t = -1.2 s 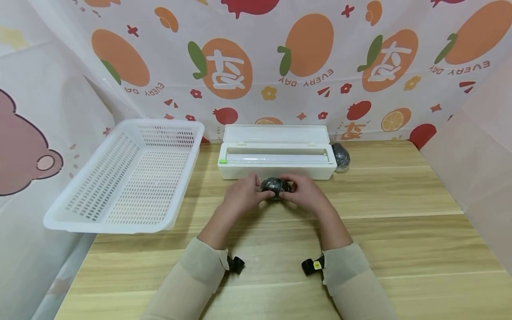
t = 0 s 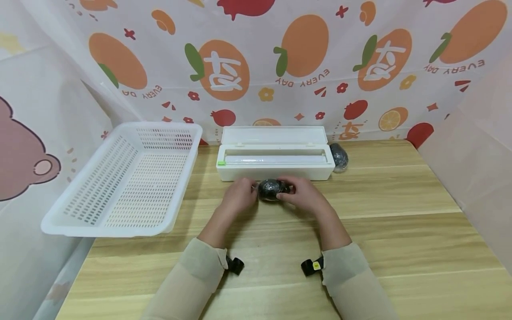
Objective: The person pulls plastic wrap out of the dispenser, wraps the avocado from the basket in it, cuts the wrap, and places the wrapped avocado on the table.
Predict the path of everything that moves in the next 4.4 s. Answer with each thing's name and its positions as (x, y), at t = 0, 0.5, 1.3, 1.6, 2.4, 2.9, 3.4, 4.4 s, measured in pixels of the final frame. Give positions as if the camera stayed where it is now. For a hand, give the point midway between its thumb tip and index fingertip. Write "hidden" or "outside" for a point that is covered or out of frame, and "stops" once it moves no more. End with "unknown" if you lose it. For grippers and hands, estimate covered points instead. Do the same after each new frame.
left hand: (243, 192) (246, 193) (249, 196) (244, 196) (259, 187) (257, 190) (258, 191) (253, 201)

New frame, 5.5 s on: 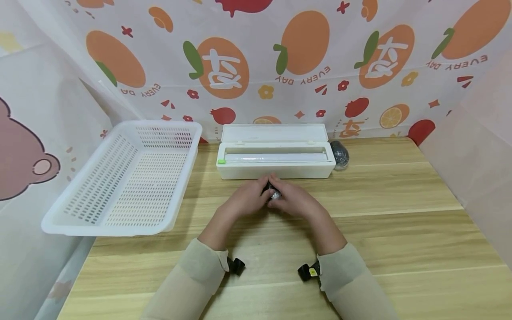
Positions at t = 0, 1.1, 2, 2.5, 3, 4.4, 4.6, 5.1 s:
right hand: (254, 189) (264, 195) stops

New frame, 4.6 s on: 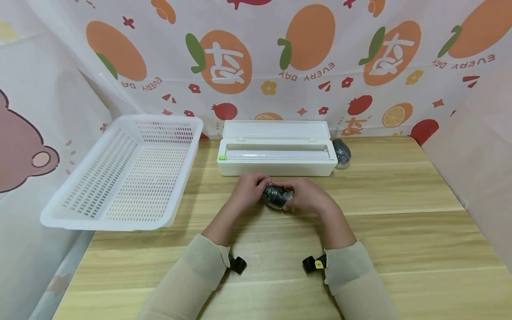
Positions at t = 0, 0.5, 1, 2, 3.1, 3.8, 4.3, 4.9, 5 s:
left hand: (257, 181) (256, 182) (257, 182) (261, 179) (267, 191) (264, 186) (267, 185) (263, 183) (261, 183)

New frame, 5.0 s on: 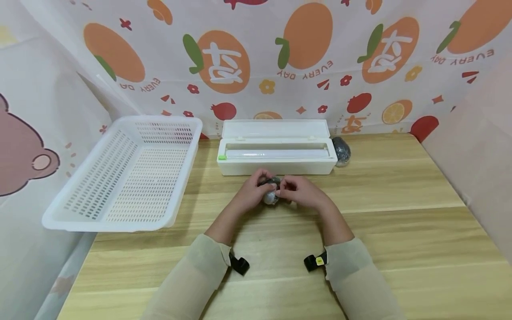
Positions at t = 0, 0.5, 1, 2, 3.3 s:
right hand: (266, 194) (259, 189) (260, 192) (263, 182) (262, 182)

